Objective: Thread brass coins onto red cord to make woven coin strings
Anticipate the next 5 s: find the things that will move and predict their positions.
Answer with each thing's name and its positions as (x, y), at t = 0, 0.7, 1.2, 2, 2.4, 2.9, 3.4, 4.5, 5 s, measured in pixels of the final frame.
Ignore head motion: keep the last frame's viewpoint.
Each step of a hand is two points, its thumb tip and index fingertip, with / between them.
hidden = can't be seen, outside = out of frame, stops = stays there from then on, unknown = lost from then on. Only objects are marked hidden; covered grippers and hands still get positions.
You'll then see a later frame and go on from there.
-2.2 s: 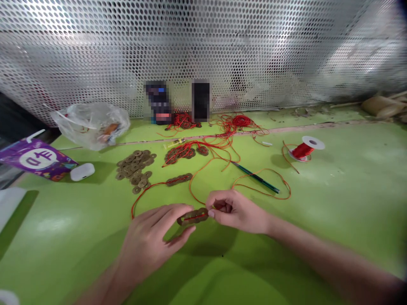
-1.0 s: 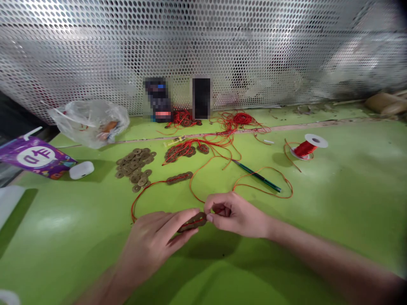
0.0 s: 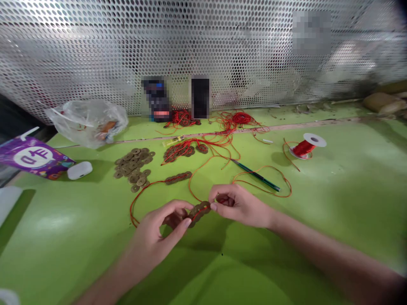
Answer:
woven coin string with red cord: (196, 213) (193, 227) (195, 228) (182, 239) (176, 229) (174, 226) (174, 226) (179, 244) (176, 241)
left hand: (189, 218)/(193, 213) (194, 223)/(194, 239) (192, 227)/(194, 239) (198, 234)/(192, 255) (195, 222)/(188, 245) (195, 219)/(188, 242) (194, 221)/(188, 243) (195, 232)/(197, 251) (194, 227)/(198, 246)
right hand: (210, 211)/(213, 213) (210, 226)/(208, 229) (210, 229)/(209, 231) (205, 240)/(198, 241) (205, 219)/(200, 222) (213, 212)/(210, 214) (217, 205)/(213, 206) (210, 211)/(196, 213) (195, 213)/(186, 212)

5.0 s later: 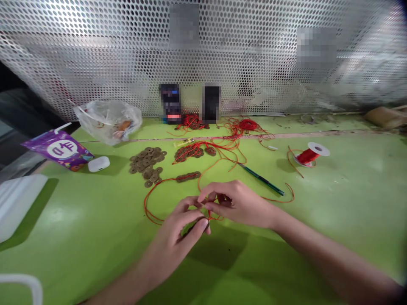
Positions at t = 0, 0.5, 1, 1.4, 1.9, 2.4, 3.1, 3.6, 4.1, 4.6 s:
woven coin string with red cord: (191, 230) (190, 228) (192, 234) (192, 232) (188, 232) (185, 229) (185, 232) (194, 241) (198, 250) (197, 246)
brass coin: hidden hidden hidden hidden hidden hidden (163, 166) (222, 185) (216, 195) (213, 200)
left hand: (206, 219)/(209, 237) (200, 218)/(204, 230) (206, 222)/(211, 233) (201, 221)/(209, 230) (203, 218)/(209, 232) (202, 215)/(206, 234) (204, 218)/(208, 236) (212, 234)/(215, 249) (216, 243)/(216, 260) (215, 239)/(213, 259)
right hand: (208, 207)/(200, 205) (215, 193)/(210, 190) (216, 197)/(210, 191) (216, 190)/(213, 184) (196, 201)/(184, 206) (150, 178)/(149, 175) (161, 167)/(157, 166) (224, 182)/(223, 183) (223, 197)/(220, 196) (225, 200)/(216, 195)

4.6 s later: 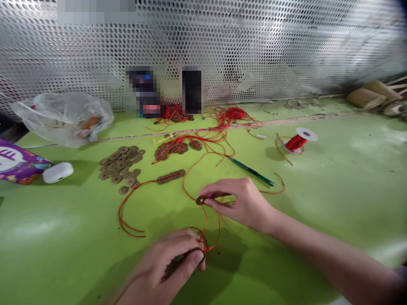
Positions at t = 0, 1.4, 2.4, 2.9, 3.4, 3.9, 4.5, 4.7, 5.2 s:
woven coin string with red cord: (179, 261) (175, 243) (172, 238) stops
brass coin: (200, 201) (205, 208) (242, 195) (227, 200) (223, 201) (223, 200) (224, 199) (225, 198) (215, 208)
left hand: (200, 250)/(199, 273) (190, 232)/(195, 248) (188, 225)/(189, 242) (191, 225)/(190, 240) (190, 227)/(192, 237) stops
right hand: (210, 202)/(199, 198) (208, 210)/(207, 206) (318, 114)/(328, 110) (276, 144)/(272, 140) (225, 205)/(226, 203) (223, 201)/(226, 202) (226, 201)/(227, 200) (228, 198)/(229, 201) (218, 203)/(218, 207)

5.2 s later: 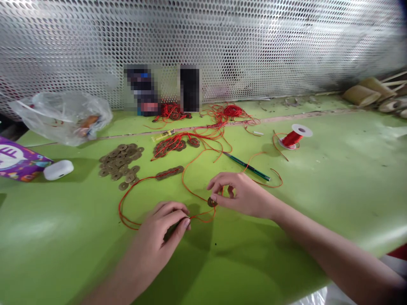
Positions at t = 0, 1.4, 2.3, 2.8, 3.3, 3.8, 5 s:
brass coin: (212, 202) (204, 202) (204, 208) (204, 211) (198, 215) (196, 221) (199, 223)
right hand: (214, 197)/(215, 201) (214, 198)/(218, 199) (206, 211)/(206, 212) (200, 221)/(205, 216) (199, 222)/(201, 219) (196, 225)/(198, 223) (201, 220)/(198, 222)

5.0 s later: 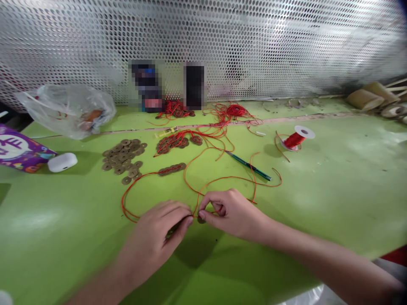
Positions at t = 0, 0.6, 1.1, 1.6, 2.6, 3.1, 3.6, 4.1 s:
woven coin string with red cord: (174, 229) (176, 230) (176, 226) (182, 221) (178, 227) (175, 228) (161, 222) (176, 220)
brass coin: (201, 219) (193, 219) (196, 218) (195, 218) (194, 221) (189, 221) (187, 217) (186, 214)
left hand: (190, 219)/(194, 224) (192, 221)/(196, 230) (191, 218)/(193, 233) (188, 221)/(192, 233) (191, 223)/(190, 239) (187, 223)/(185, 239) unknown
right hand: (203, 216)/(200, 218) (194, 217)/(195, 216) (209, 220)/(202, 215) (200, 225)/(194, 212) (200, 226)/(192, 214) (213, 209)/(198, 200) (252, 147)/(247, 147) (254, 146)/(244, 136)

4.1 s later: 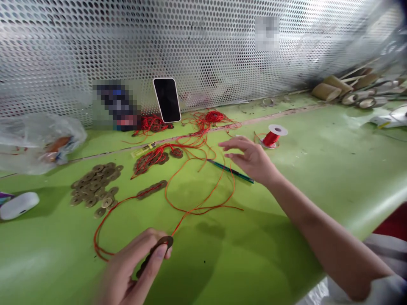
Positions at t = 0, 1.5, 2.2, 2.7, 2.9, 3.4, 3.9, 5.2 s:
woven coin string with red cord: (155, 253) (156, 247) (153, 243) (154, 242) (154, 243) (155, 243) (148, 248) (154, 244)
brass coin: (167, 242) (168, 240) (164, 236) (166, 235) stops
left hand: (168, 246)/(169, 260) (165, 243)/(169, 254) (165, 239)/(168, 256) (164, 239)/(168, 253) (165, 238)/(170, 254) (166, 239)/(170, 253) (165, 237)/(171, 244) (168, 238)/(172, 246)
right hand: (230, 154)/(219, 146) (172, 217)/(165, 223) (172, 219)/(165, 226) (171, 225)/(164, 235) (171, 224)/(165, 234) (170, 226)/(163, 235) (177, 231)/(152, 246) (172, 233)/(162, 235)

